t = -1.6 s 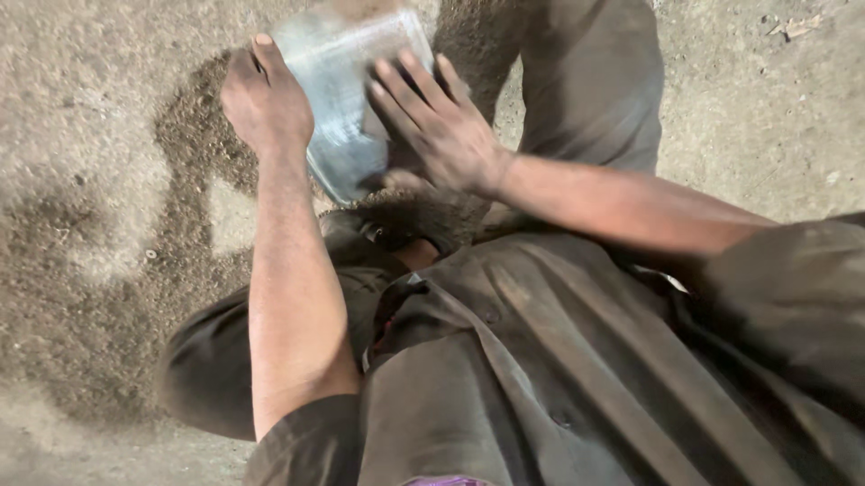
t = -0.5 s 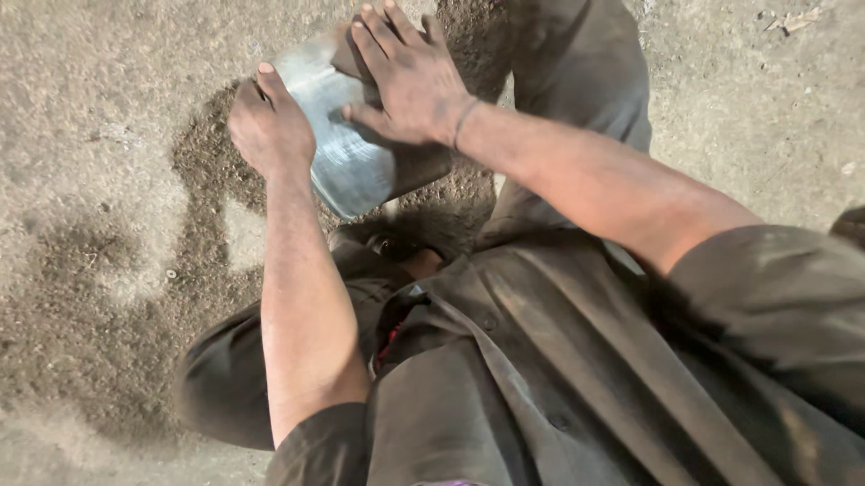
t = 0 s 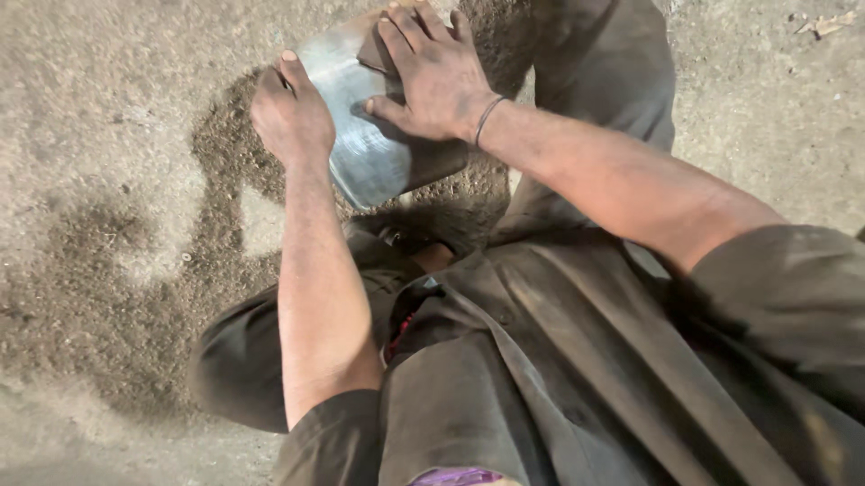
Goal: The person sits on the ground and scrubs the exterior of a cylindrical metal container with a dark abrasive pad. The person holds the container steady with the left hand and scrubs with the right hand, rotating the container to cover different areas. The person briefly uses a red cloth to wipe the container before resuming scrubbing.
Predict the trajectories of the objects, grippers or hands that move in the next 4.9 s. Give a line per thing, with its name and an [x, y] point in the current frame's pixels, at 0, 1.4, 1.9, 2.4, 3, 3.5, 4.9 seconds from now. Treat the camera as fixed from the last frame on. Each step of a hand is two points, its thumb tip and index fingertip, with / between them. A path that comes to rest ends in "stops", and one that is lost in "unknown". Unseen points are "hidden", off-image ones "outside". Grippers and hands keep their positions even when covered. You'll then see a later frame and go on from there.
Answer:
dark abrasive pad: [387, 49] [390, 83] [382, 86] [390, 87] [441, 99] [435, 106] [431, 99]
left hand: [284, 53]/[297, 87] [296, 46]/[304, 83] [293, 46]/[304, 83] [290, 44]/[297, 80] [294, 49]/[305, 93] [288, 46]/[303, 88] [293, 36]/[302, 79]
right hand: [365, 114]/[388, 20] [404, 160]/[380, 59] [400, 164]/[369, 59] [409, 165]/[378, 65] [458, 174]/[428, 74] [451, 177]/[422, 80] [430, 157]/[434, 54]

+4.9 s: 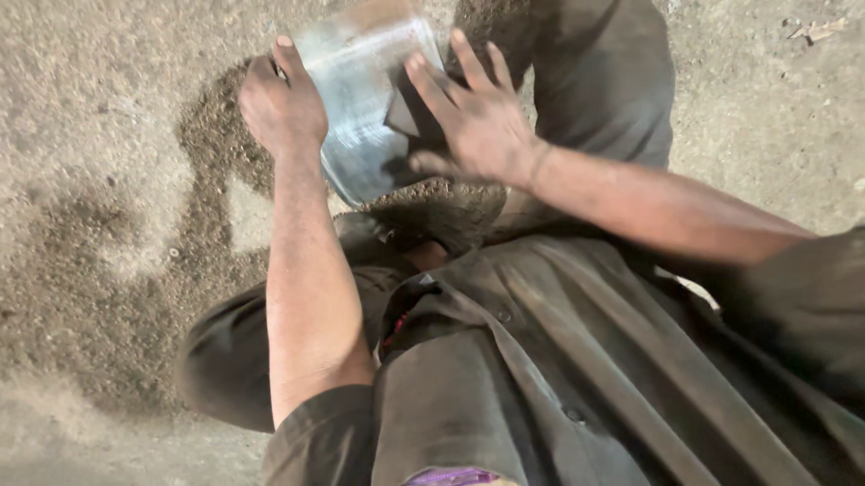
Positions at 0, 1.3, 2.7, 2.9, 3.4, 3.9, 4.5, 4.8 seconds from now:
dark abrasive pad: [416, 105] [425, 126] [376, 4] outside [401, 53] [412, 112] [395, 72] [396, 79]
right hand: [416, 162]/[419, 61] [427, 182]/[418, 95] [370, 21]/outside outside [417, 100]/[409, 39] [425, 153]/[417, 107] [388, 92]/[385, 67] [388, 91]/[391, 60]

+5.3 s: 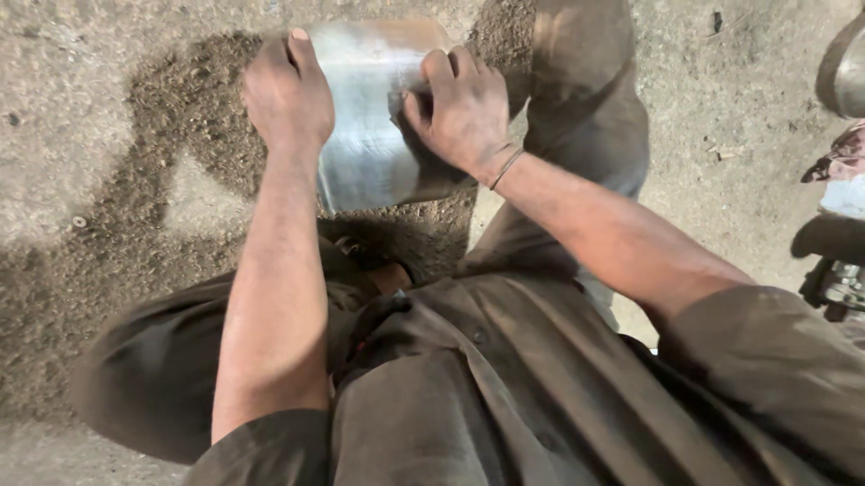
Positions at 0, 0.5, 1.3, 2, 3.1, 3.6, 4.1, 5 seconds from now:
dark abrasive pad: [416, 105] [433, 88] [419, 80] [407, 72] [410, 73] [385, 56] hidden hidden
left hand: [296, 36]/[307, 69] [289, 33]/[303, 59] [293, 26]/[312, 50] [298, 31]/[301, 64] [310, 43]/[313, 79] [308, 43]/[312, 71] [303, 39]/[308, 64] [277, 48]/[297, 53]
right hand: [411, 95]/[429, 73] [419, 76]/[421, 42] [322, 30]/[332, 17] [389, 61]/[408, 47] [393, 69]/[417, 64] [373, 54]/[392, 43] [370, 20]/[389, 22] [313, 24]/[331, 12]

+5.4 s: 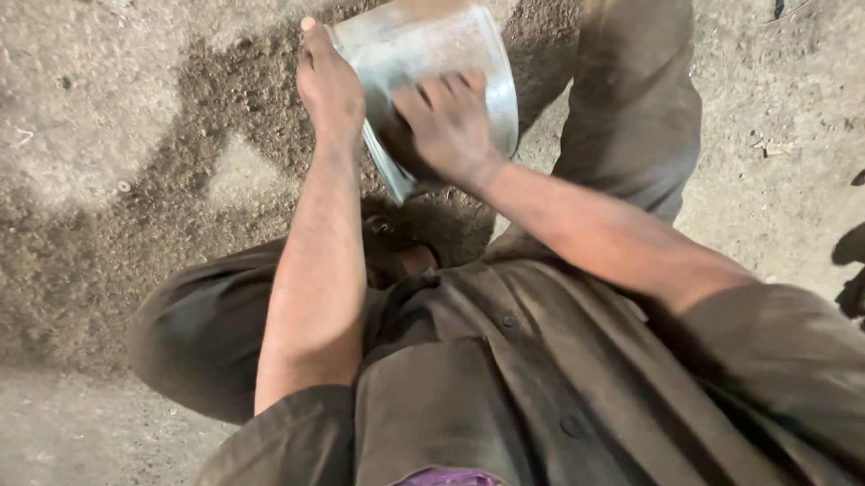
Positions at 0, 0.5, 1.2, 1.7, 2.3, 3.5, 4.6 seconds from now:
left hand: [306, 28]/[347, 52] [299, 14]/[333, 38] [297, 21]/[337, 46] [290, 24]/[329, 47] [295, 33]/[319, 51] [321, 29]/[324, 41] [329, 40]/[346, 59]
right hand: [393, 107]/[398, 90] [382, 110]/[394, 96] [381, 112]/[395, 109] [400, 142]/[411, 128] [380, 100]/[391, 87] [407, 13]/[424, 21] [409, 84]/[425, 82]

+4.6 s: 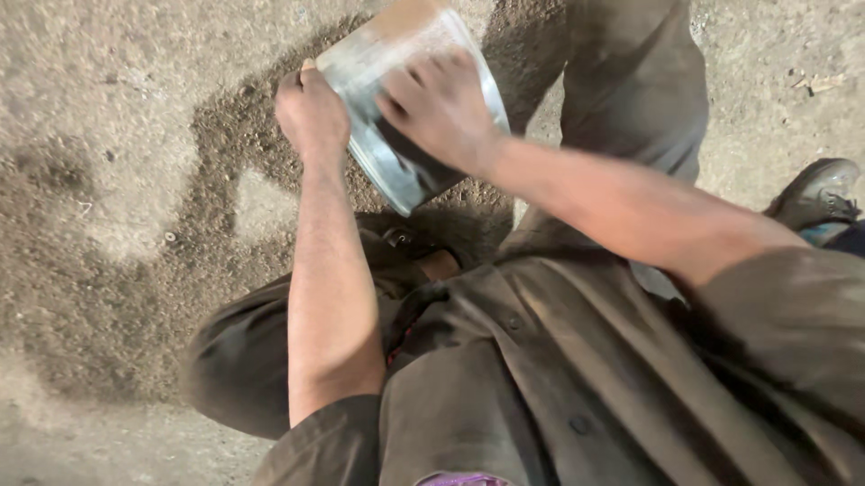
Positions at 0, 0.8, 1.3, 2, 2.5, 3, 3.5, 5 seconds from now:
cylindrical metal pot: [414, 105] [404, 110] [404, 99] [427, 117] [424, 120] [440, 122] [443, 122] [445, 104]
dark abrasive pad: hidden hidden hidden [468, 109] [472, 105] [480, 121] [483, 142] hidden
left hand: [306, 69]/[327, 82] [301, 67]/[319, 91] [310, 73]/[320, 94] [366, 91]/[382, 110] [356, 85]/[364, 104] [362, 63]/[370, 81] [363, 70]/[365, 70] [364, 65]/[340, 92]
right hand: [383, 96]/[398, 91] [363, 18]/[379, 12] [396, 24]/[403, 25] [456, 52]/[482, 51] [455, 57]/[483, 51] [469, 113]/[480, 101] [470, 124]/[483, 113] unknown

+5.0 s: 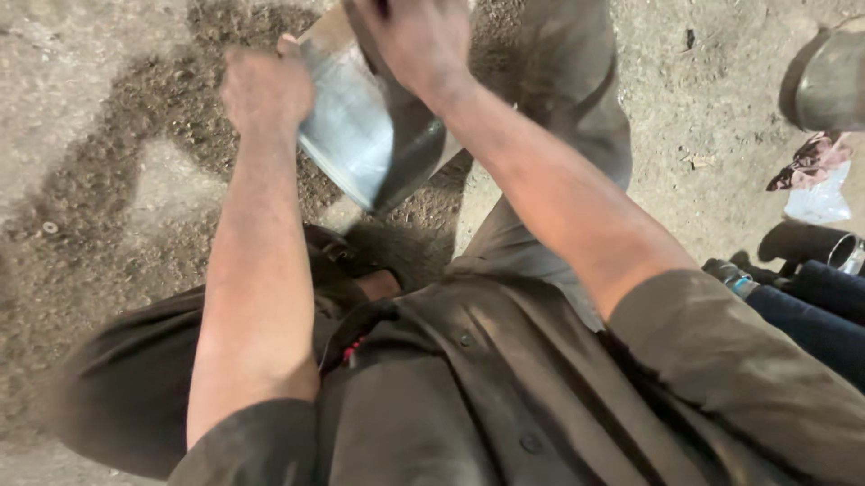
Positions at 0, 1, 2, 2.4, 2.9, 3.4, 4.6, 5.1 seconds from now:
cylindrical metal pot: [374, 105] [380, 112] [375, 117] [363, 98] [362, 98] [359, 96] [360, 103] [356, 104]
dark abrasive pad: hidden [400, 25] [382, 46] [392, 41] [389, 54] [381, 59] [374, 63] [371, 77]
left hand: [287, 44]/[257, 69] [323, 37]/[280, 39] [293, 40]/[271, 53] [289, 33]/[255, 31] [290, 39]/[250, 19] [287, 41]/[259, 33] [281, 33]/[259, 36] [282, 31]/[265, 41]

